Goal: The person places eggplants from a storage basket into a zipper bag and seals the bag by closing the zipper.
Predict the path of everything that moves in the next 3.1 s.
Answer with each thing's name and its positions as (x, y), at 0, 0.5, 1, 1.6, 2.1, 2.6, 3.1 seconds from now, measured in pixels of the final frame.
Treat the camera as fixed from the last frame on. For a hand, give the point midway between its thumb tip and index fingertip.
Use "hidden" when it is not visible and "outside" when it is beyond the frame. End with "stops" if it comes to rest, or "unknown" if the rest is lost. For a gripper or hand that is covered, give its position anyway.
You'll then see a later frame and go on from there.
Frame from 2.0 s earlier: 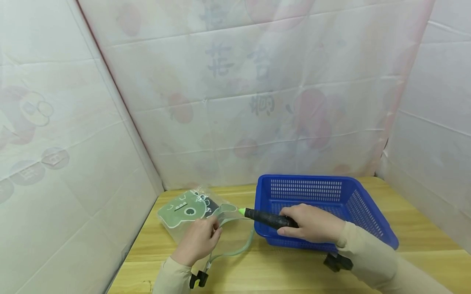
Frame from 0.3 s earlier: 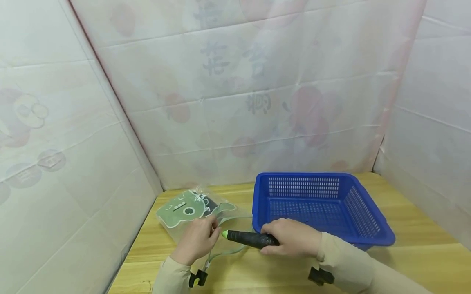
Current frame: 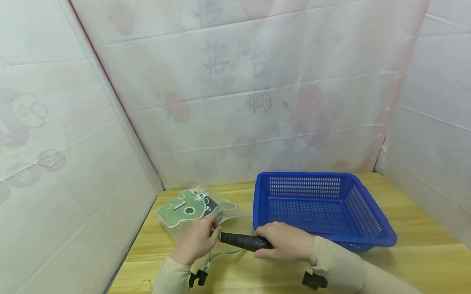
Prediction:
dark eggplant with green stem: (244, 242) (236, 244) (231, 246) (226, 244) (221, 243) (219, 241) (219, 240)
right hand: (261, 253) (253, 257) (247, 259) (241, 256) (235, 255) (231, 251) (226, 250)

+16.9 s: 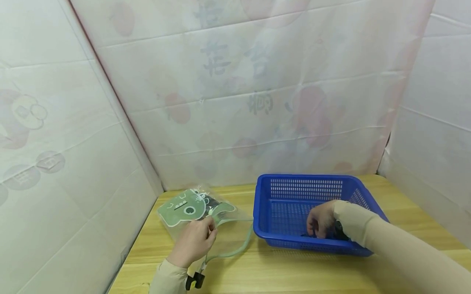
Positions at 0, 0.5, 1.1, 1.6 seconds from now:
dark eggplant with green stem: (316, 236) (317, 236) (315, 233) (312, 224)

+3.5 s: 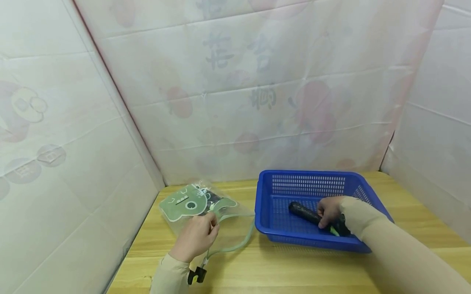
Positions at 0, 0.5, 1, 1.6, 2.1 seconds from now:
dark eggplant with green stem: (313, 217) (312, 214) (310, 209) (309, 204) (308, 199)
right hand: (331, 225) (330, 220) (328, 216) (325, 211) (325, 206)

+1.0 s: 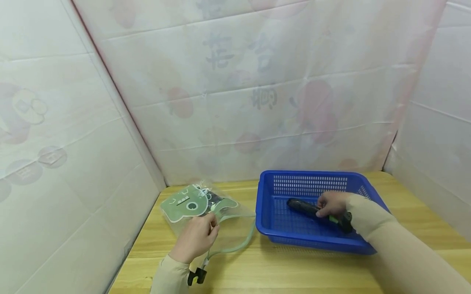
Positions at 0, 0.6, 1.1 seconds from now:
dark eggplant with green stem: (311, 210) (311, 204) (310, 200)
right hand: (330, 217) (327, 212) (327, 207)

